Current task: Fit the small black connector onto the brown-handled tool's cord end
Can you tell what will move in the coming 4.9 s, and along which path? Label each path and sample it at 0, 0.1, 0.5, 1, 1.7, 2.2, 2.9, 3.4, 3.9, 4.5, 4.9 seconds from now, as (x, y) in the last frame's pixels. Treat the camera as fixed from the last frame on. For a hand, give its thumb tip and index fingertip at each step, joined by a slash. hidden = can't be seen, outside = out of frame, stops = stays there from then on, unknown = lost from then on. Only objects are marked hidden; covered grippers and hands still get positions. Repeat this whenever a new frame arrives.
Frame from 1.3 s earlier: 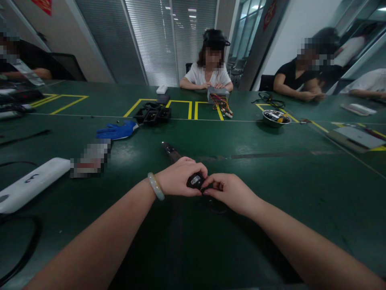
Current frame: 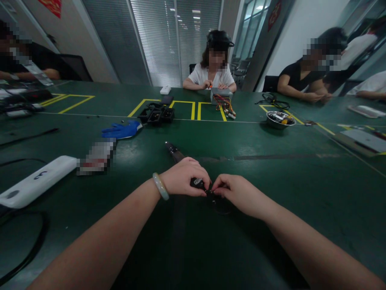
right hand: (217, 189)/(214, 191) (220, 189)/(212, 188) (221, 183)/(217, 186) (220, 191)/(213, 191) (216, 190)/(216, 194) (215, 190)/(218, 195) (214, 191)/(216, 199) (216, 191)/(217, 198) (215, 198)/(218, 203) (214, 189)/(212, 190) (214, 191)/(214, 196)

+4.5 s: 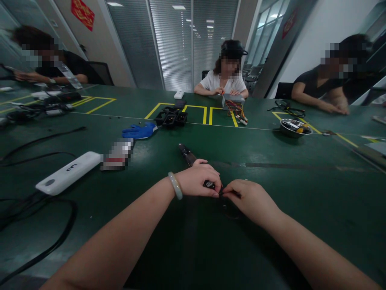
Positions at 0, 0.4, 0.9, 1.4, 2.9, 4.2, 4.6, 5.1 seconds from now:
small black connector: (222, 194) (222, 195) (222, 196) (222, 195) (219, 197) (217, 200) stops
left hand: (217, 198)/(218, 194) (218, 197)/(218, 194) (218, 198)/(218, 193) (219, 198)/(218, 193) (208, 193)/(217, 187) (212, 200)/(215, 195) stops
right hand: (227, 195)/(225, 195) (227, 196)/(227, 201) (227, 198)/(226, 201) (227, 197)/(225, 200) (225, 198)/(221, 199) (222, 199)/(218, 202) (225, 198)/(222, 199) (223, 198)/(221, 200)

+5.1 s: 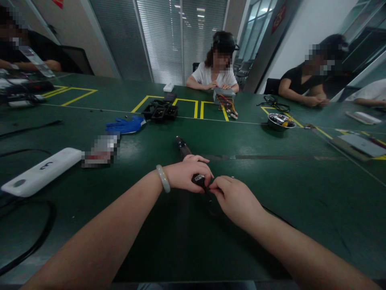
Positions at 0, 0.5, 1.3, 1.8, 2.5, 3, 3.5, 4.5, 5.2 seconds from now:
left hand: (204, 192)/(206, 186) (204, 196)/(207, 186) (206, 194)/(209, 184) (207, 193)/(210, 183) (208, 194)/(210, 180) (208, 194)/(209, 176) (208, 194)/(209, 176) (208, 195)/(208, 174) (208, 193)/(209, 187)

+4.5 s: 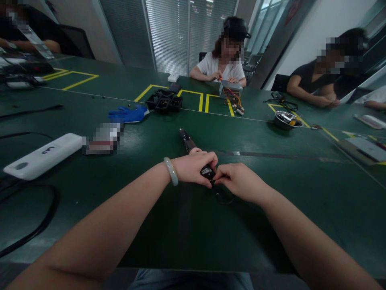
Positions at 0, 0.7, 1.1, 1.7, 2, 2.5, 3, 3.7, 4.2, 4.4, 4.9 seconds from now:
left hand: (212, 189)/(213, 168) (212, 187)/(213, 181) (213, 187)/(213, 182) (213, 187)/(212, 180) (213, 187)/(213, 180) (214, 188)/(212, 180) (213, 186)/(213, 178) (213, 186)/(214, 179) (215, 186)/(215, 179) stops
right hand: (218, 180)/(215, 183) (222, 181)/(218, 183) (221, 181)/(219, 184) (218, 181)/(216, 180) (221, 181)/(217, 184) (216, 180)/(217, 179) (217, 184)/(214, 178) (219, 183)/(217, 183) (225, 182)/(220, 180) (228, 183)/(223, 183) (232, 183)/(228, 183)

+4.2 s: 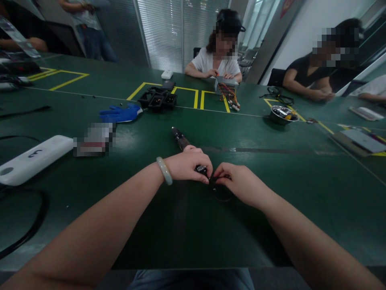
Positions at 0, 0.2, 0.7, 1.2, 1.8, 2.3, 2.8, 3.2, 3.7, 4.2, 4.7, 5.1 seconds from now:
left hand: (209, 184)/(210, 176) (209, 183)/(211, 176) (210, 182)/(212, 177) (210, 182)/(211, 177) (210, 182)/(211, 177) (210, 183)/(211, 176) (209, 183)/(210, 176) (210, 183)/(211, 174) (208, 184)/(211, 174) (204, 171)/(211, 174) (203, 169)/(211, 170) (204, 169)/(210, 167)
right hand: (220, 179)/(215, 177) (223, 180)/(218, 180) (226, 180)/(223, 181) (222, 180)/(220, 181) (222, 180)/(222, 183) (222, 180)/(222, 184) (222, 177)/(216, 179) (219, 176)/(214, 178) (219, 182)/(213, 184) (216, 188)/(212, 185) (209, 194)/(211, 181) (208, 189)/(209, 181)

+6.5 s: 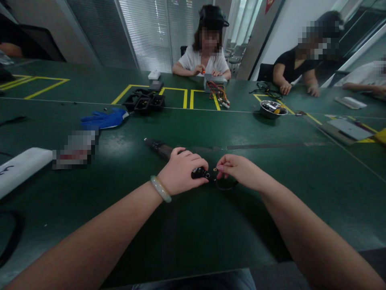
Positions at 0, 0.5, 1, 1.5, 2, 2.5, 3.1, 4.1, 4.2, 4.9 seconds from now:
right hand: (218, 167)/(217, 170) (211, 172)/(211, 174) (210, 173)/(211, 175) (211, 174)/(211, 176) (211, 172)/(211, 176) (209, 173)/(210, 177) (209, 178)/(212, 164) (209, 183)/(212, 177) (210, 182)/(210, 176) (208, 185)/(206, 170)

